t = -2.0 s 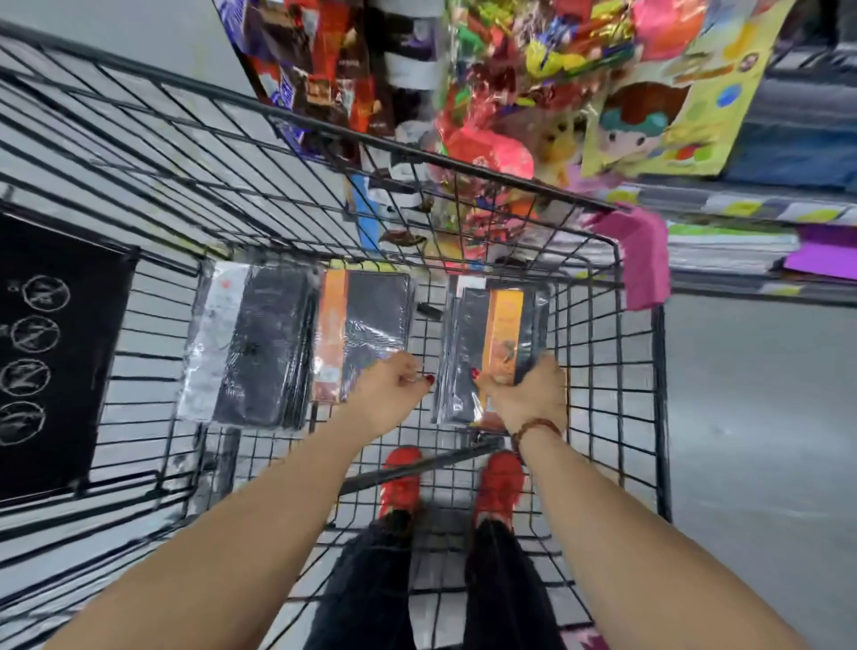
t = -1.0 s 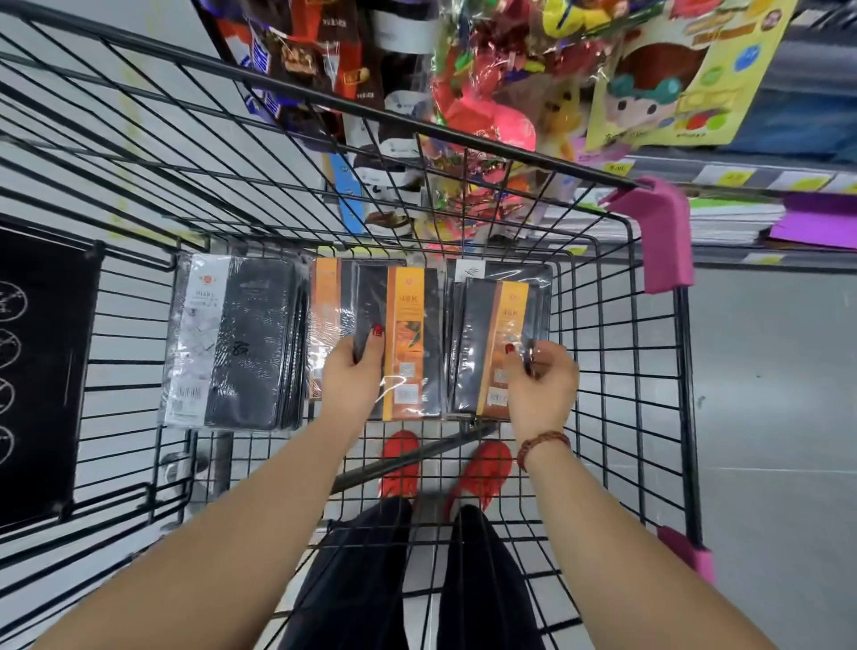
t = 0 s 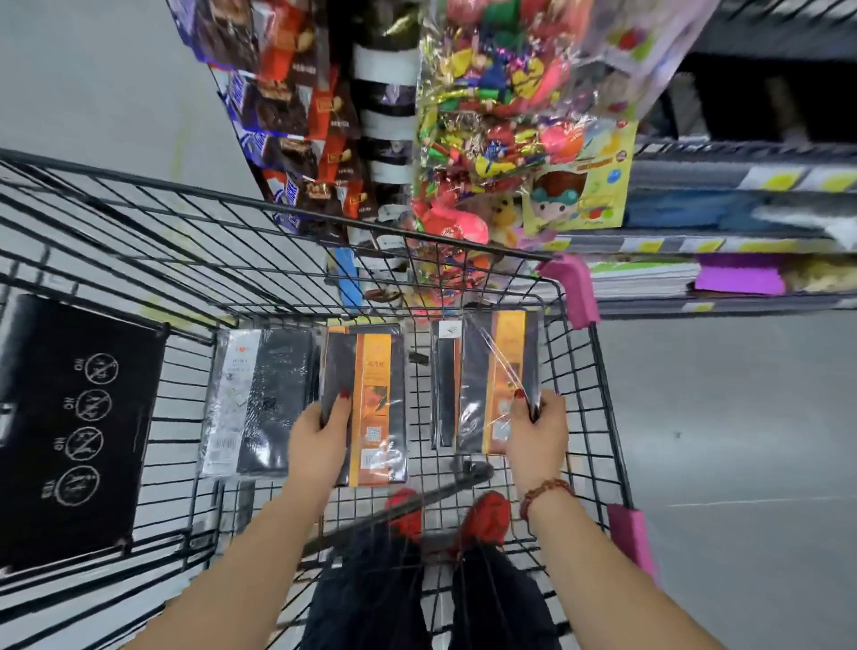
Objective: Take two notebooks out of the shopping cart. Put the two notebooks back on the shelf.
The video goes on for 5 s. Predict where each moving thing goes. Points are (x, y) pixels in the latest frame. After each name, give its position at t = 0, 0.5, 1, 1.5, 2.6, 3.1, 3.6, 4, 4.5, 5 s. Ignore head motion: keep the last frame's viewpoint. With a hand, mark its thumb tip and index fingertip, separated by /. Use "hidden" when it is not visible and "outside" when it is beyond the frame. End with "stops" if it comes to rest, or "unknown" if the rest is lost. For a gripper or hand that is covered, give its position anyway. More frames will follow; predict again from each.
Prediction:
small black notebook with orange center band: (366, 406) (466, 337) outside outside outside outside outside outside outside outside
small black notebook with orange center band: (499, 381) (680, 376) outside outside outside outside outside outside outside outside
left hand: (344, 394)/(350, 422) (438, 296)/(429, 349) outside outside outside outside outside outside outside outside
right hand: (516, 397)/(522, 400) (699, 394)/(700, 402) outside outside outside outside outside outside outside outside

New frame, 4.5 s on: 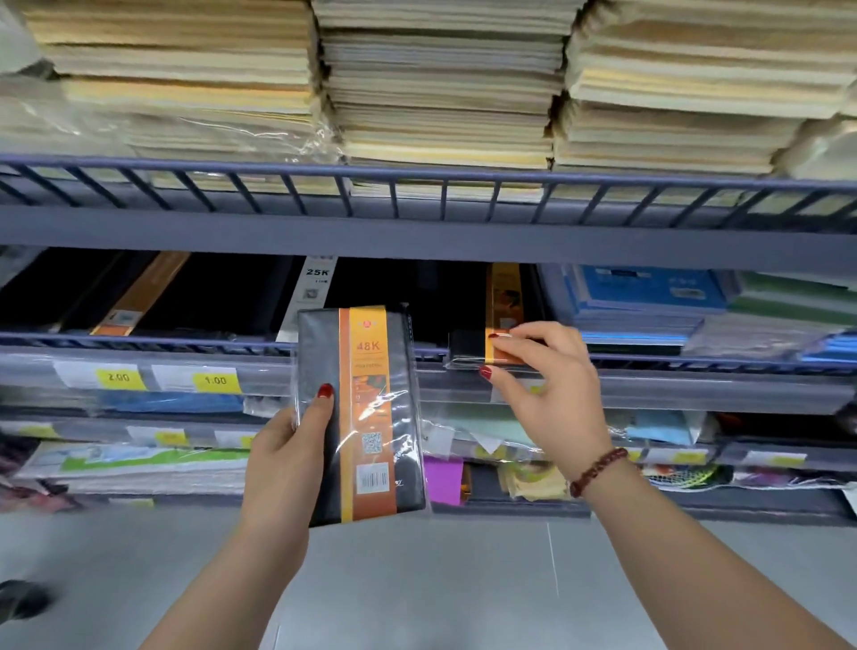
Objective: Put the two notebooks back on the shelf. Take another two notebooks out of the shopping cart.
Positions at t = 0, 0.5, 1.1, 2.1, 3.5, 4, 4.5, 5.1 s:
small black notebook with orange center band: (360, 413) (372, 404) (463, 364) (488, 303) hidden hidden hidden hidden
small black notebook with orange center band: (495, 315) (495, 305) (507, 298) hidden hidden hidden hidden hidden
left hand: (327, 386)/(343, 420) (339, 376)/(354, 416) (436, 358)/(425, 356) (457, 345)/(444, 304) unknown
right hand: (492, 368)/(494, 343) (493, 357)/(489, 344) (502, 402)/(506, 364) (503, 340)/(505, 318) unknown

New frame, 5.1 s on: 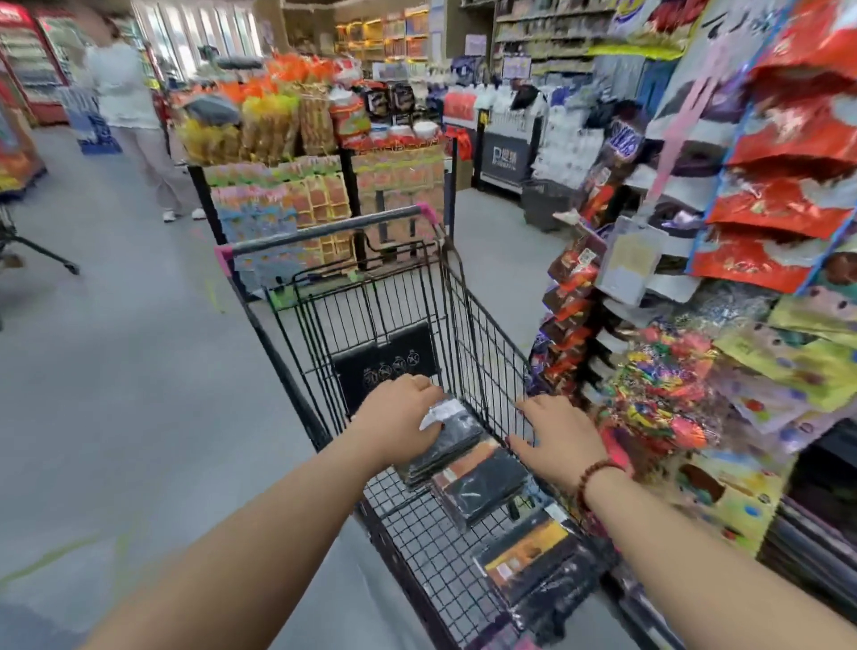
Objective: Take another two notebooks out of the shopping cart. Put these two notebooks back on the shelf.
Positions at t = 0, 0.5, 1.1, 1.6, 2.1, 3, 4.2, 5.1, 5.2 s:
small black notebook with orange center band: (526, 552) (526, 552) (526, 552) (526, 552) (526, 549) (498, 483) (472, 455) (549, 401) (579, 417)
black notebook with white 25K band: (546, 566) (546, 566) (546, 566) (546, 566) (546, 566) (534, 543) (519, 528) (663, 527) (724, 593)
left hand: (440, 416)/(445, 387) (440, 415)/(455, 397) (498, 415)/(509, 411) (501, 473)/(513, 466) (489, 505)/(501, 503) (496, 469)/(483, 481) (467, 442)/(451, 448) (540, 374)/(526, 401) (569, 388)/(549, 415)
right hand: (505, 429)/(513, 401) (500, 443)/(516, 426) (544, 459)/(564, 454) (526, 525)/(549, 543) (507, 546)/(542, 589) (532, 536)/(541, 544) (517, 548)/(527, 559) (669, 586)/(675, 579) outside

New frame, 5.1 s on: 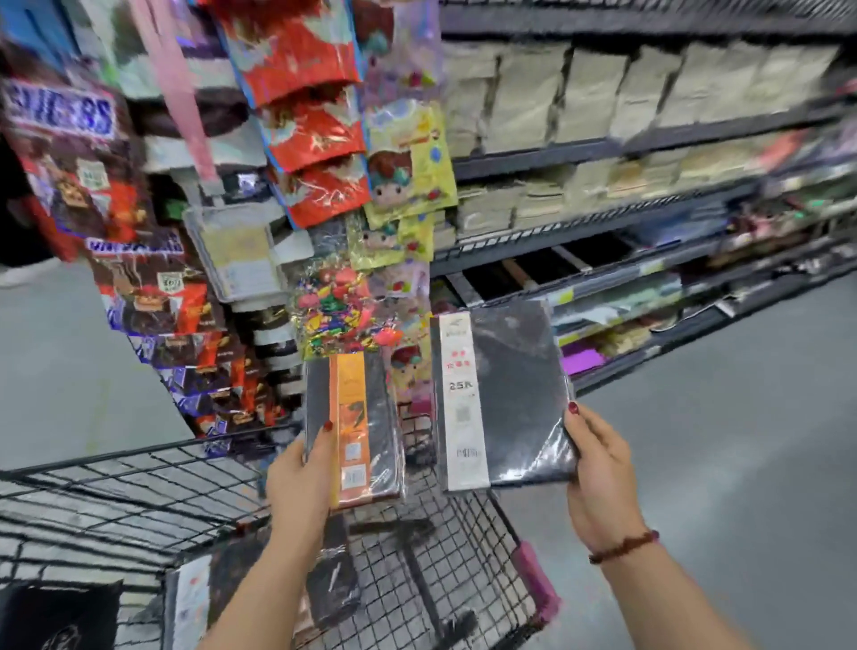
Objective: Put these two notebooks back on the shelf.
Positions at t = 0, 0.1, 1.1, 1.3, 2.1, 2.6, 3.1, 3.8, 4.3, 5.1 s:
small black notebook with orange center band: (351, 428) (399, 406) (683, 309) (667, 283) (682, 259) (641, 257) (611, 275) (598, 283) (593, 286) (602, 278)
black notebook with white 25K band: (502, 394) (549, 383) (793, 331) (764, 304) (706, 271) (651, 272) (606, 275) (602, 270) (582, 259) (585, 256)
left hand: (327, 420)/(336, 453) (376, 397)/(384, 434) (671, 302)/(671, 322) (656, 276)/(656, 297) (675, 258)/(679, 269) (632, 259)/(639, 269) (603, 279)/(608, 287) (590, 284)/(592, 296) (582, 289)/(586, 294) (590, 281)/(592, 290)
right hand: (562, 411)/(549, 406) (626, 405)/(610, 396) outside outside/(842, 294) (772, 251)/(759, 252) (697, 252)/(689, 254) (640, 252)/(633, 258) (632, 275)/(622, 263) (602, 268)/(597, 259) (606, 269)/(596, 258)

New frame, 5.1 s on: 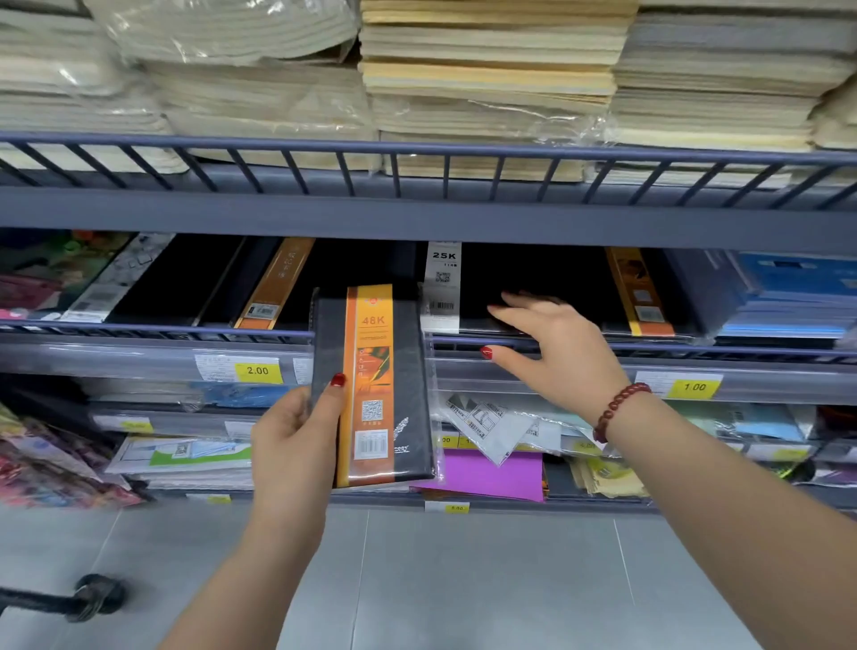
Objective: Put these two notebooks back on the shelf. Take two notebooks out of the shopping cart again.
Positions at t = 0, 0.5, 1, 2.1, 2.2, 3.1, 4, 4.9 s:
small black notebook with orange center band: (374, 383) (538, 349) (659, 310) (681, 290) (681, 290) hidden hidden hidden
left hand: (342, 377)/(355, 403) (517, 366)/(512, 344) (627, 373)/(586, 304) (603, 361)/(586, 302) (596, 381)/(579, 317) unknown
right hand: (487, 348)/(489, 306) (555, 415)/(579, 339) (665, 372)/(686, 294) (686, 357)/(683, 307) (684, 370)/(677, 311) unknown

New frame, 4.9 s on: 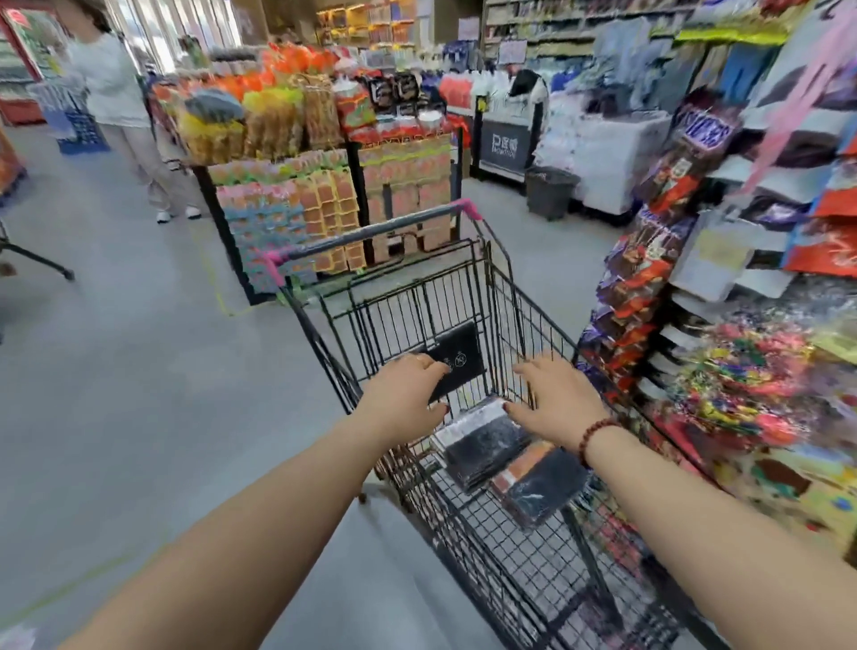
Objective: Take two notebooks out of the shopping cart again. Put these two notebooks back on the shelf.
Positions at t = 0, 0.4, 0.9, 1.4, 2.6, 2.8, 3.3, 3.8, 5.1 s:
black leather notebook with orange side band: (541, 481) (541, 481) (541, 481) (541, 481) (540, 462) (514, 443) (491, 432) (490, 433) (700, 463)
black leather notebook with orange side band: hidden hidden hidden hidden hidden (544, 465) (538, 480) (546, 488) outside
left hand: (448, 399)/(449, 358) (474, 374)/(478, 345) (510, 383)/(517, 370) (494, 424)/(504, 412) (513, 436)/(514, 435) (509, 427)/(507, 431) (484, 419)/(481, 422) (483, 419)/(479, 424) (689, 420)/(676, 433)
right hand: (500, 397)/(510, 362) (524, 390)/(535, 367) (558, 414)/(569, 406) (541, 465)/(567, 468) (542, 462)/(547, 470) (517, 447)/(522, 455) (523, 482)/(556, 518) (537, 501)/(548, 517) outside

